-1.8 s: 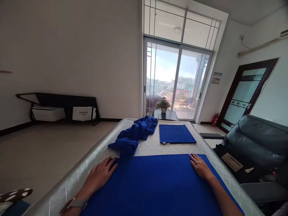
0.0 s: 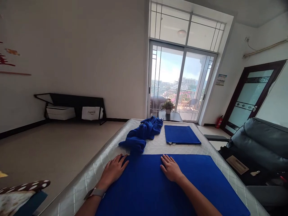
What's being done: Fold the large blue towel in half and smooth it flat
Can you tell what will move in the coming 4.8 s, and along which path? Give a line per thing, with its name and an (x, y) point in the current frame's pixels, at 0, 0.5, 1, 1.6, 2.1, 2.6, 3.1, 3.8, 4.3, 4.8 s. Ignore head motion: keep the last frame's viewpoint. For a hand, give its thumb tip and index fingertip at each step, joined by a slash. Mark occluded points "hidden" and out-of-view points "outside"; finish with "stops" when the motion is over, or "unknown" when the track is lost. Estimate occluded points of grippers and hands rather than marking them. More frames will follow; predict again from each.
right hand: (160, 166)/(160, 157) (197, 162)/(196, 156) (204, 160)/(204, 155) (205, 160)/(204, 156) (200, 160)/(198, 154) (154, 165)/(154, 157) (187, 162)/(186, 155) (204, 160)/(205, 155) (160, 168)/(159, 158) (163, 166)/(164, 157)

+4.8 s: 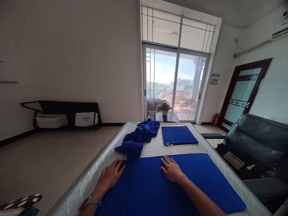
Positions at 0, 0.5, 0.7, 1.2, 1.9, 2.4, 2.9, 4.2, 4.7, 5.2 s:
right hand: (161, 167)/(161, 158) (202, 159)/(202, 154) (203, 159)/(204, 154) (204, 159)/(204, 154) (152, 171)/(152, 161) (170, 165)/(170, 157) (201, 160)/(203, 154) (153, 168)/(154, 159) (194, 160)/(194, 154) (204, 157)/(204, 152)

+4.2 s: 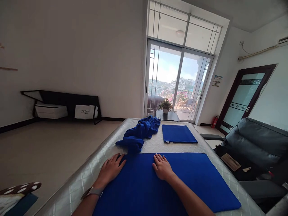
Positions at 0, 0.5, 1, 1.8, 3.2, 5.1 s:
right hand: (153, 164)/(154, 156) (192, 159)/(193, 153) (203, 157)/(203, 153) (142, 181)/(147, 167) (121, 205)/(129, 178) (161, 164)/(162, 156)

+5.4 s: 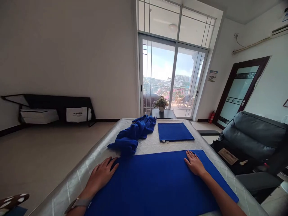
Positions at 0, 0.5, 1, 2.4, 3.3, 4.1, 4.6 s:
right hand: (185, 159)/(187, 152) (199, 157)/(201, 152) (194, 157)/(195, 151) (195, 155)/(195, 150) (161, 165)/(161, 156) (186, 158)/(185, 153) (196, 155)/(196, 150)

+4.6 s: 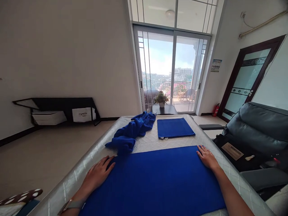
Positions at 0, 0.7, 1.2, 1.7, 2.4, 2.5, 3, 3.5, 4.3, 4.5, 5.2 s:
right hand: (197, 152)/(197, 147) (143, 173)/(143, 162) (141, 167)/(144, 156) (192, 153)/(193, 147) (191, 155)/(192, 150) (184, 153)/(185, 149) (130, 168)/(135, 157) (179, 157)/(180, 149) (199, 152)/(201, 147) (199, 152)/(201, 147) (162, 160)/(163, 152)

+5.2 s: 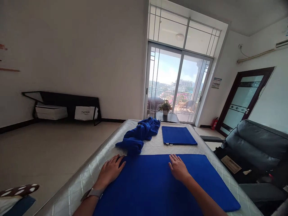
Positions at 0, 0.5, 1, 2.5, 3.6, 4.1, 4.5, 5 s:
right hand: (169, 163)/(169, 156) (155, 165)/(157, 156) (196, 160)/(196, 154) (137, 185)/(143, 170) (201, 170)/(200, 162) (144, 170)/(146, 160) (178, 163)/(177, 156) (199, 161)/(199, 156)

